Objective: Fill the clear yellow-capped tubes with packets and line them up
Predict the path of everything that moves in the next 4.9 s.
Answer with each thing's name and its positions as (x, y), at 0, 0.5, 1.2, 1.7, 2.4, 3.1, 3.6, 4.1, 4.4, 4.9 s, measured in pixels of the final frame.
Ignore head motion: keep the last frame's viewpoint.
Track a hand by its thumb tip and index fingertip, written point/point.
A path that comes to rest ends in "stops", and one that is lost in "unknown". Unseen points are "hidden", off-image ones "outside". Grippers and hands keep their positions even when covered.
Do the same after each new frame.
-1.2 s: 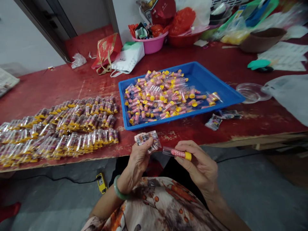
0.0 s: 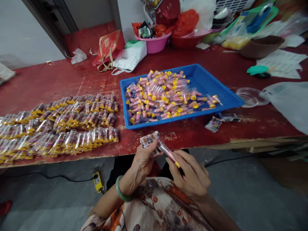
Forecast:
bunch of printed plastic packets: (148, 141) (148, 143) (151, 145) (151, 148) (148, 150) (62, 116) (105, 146) (119, 150) (126, 149) (128, 148)
clear yellow-capped pink tube: (168, 153) (161, 149) (162, 145) (162, 145) (158, 148) (69, 113) hidden hidden hidden hidden
clear yellow-capped pink tube: hidden hidden hidden hidden hidden hidden hidden (157, 144) (143, 158) (155, 152)
left hand: (159, 140)/(156, 140) (160, 144)/(158, 143) (164, 148)/(162, 146) (164, 151)/(162, 148) (159, 150)/(159, 152) (73, 119)/(61, 122) (108, 139)/(111, 139) (123, 146)/(123, 143) (134, 149)/(132, 146) (134, 145)/(132, 143)
right hand: (170, 161)/(168, 157) (166, 159)/(167, 146) (171, 154)/(167, 149) (169, 158)/(166, 154) (164, 162)/(159, 163) (165, 157)/(162, 157) (147, 104)/(145, 101) (155, 133)/(151, 136) (137, 153)/(137, 153) (155, 149)/(154, 147)

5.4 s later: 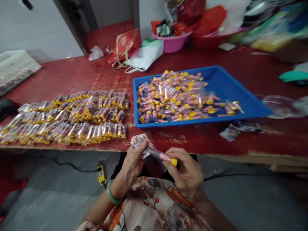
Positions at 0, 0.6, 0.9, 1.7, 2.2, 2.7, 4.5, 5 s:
right hand: (167, 162)/(168, 157) (163, 163)/(165, 159) (163, 162)/(163, 158) (162, 161)/(164, 159) (164, 160)/(168, 158) (162, 162)/(165, 159) (213, 181)/(216, 176) (218, 181)/(222, 185)

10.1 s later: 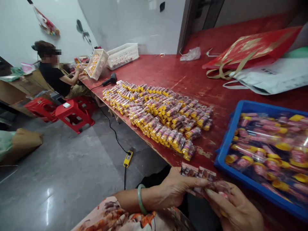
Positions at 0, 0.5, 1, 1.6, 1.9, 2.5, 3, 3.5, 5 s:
bunch of printed plastic packets: (195, 176) (193, 171) (202, 176) (196, 173) (194, 170) (204, 185) (206, 188) (203, 183) (157, 161)
clear yellow-capped pink tube: (220, 191) (230, 206) (242, 228) (225, 211) (211, 195) (226, 197) (230, 195) (227, 193) (174, 148)
left hand: (210, 182)/(207, 176) (205, 174)/(198, 173) (218, 181)/(209, 181) (214, 186)/(206, 181) (215, 184)/(207, 179) (229, 202)/(218, 194) (233, 209)/(224, 202) (227, 199)/(221, 197) (163, 155)/(166, 159)
right hand: (207, 190)/(215, 185) (232, 211)/(222, 190) (235, 226)/(242, 224) (217, 209)/(215, 206) (216, 221)/(217, 200) (236, 224)/(242, 222) (237, 219)/(242, 218) (240, 223)/(246, 217) (176, 144)/(179, 139)

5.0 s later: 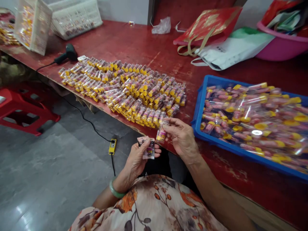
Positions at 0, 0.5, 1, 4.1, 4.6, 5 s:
bunch of printed plastic packets: (147, 147) (143, 148) (163, 150) hidden hidden hidden
clear yellow-capped pink tube: (163, 130) (144, 107) hidden hidden hidden hidden
left hand: (152, 140)/(154, 142) (147, 141)/(150, 143) (171, 149)/(169, 149) unknown
right hand: (164, 126)/(165, 120) (138, 102)/(146, 104) (221, 125)/(221, 123) outside/(307, 227) outside outside

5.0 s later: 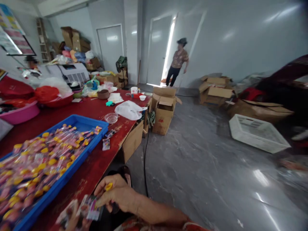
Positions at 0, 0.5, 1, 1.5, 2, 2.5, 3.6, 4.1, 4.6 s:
bunch of printed plastic packets: hidden (62, 210) (46, 222) outside outside outside outside (41, 227) outside
clear yellow-capped pink tube: (104, 191) (99, 184) (86, 192) (76, 204) (77, 206) (72, 212) (73, 213) (60, 217) (69, 217)
right hand: (93, 203)/(98, 193) (90, 194)/(93, 187) (85, 191)/(81, 185) (76, 201)/(76, 196) (78, 202)/(77, 197) (76, 217)/(71, 209) (78, 220)/(69, 214) (70, 227)/(66, 215) (72, 227)/(82, 213)

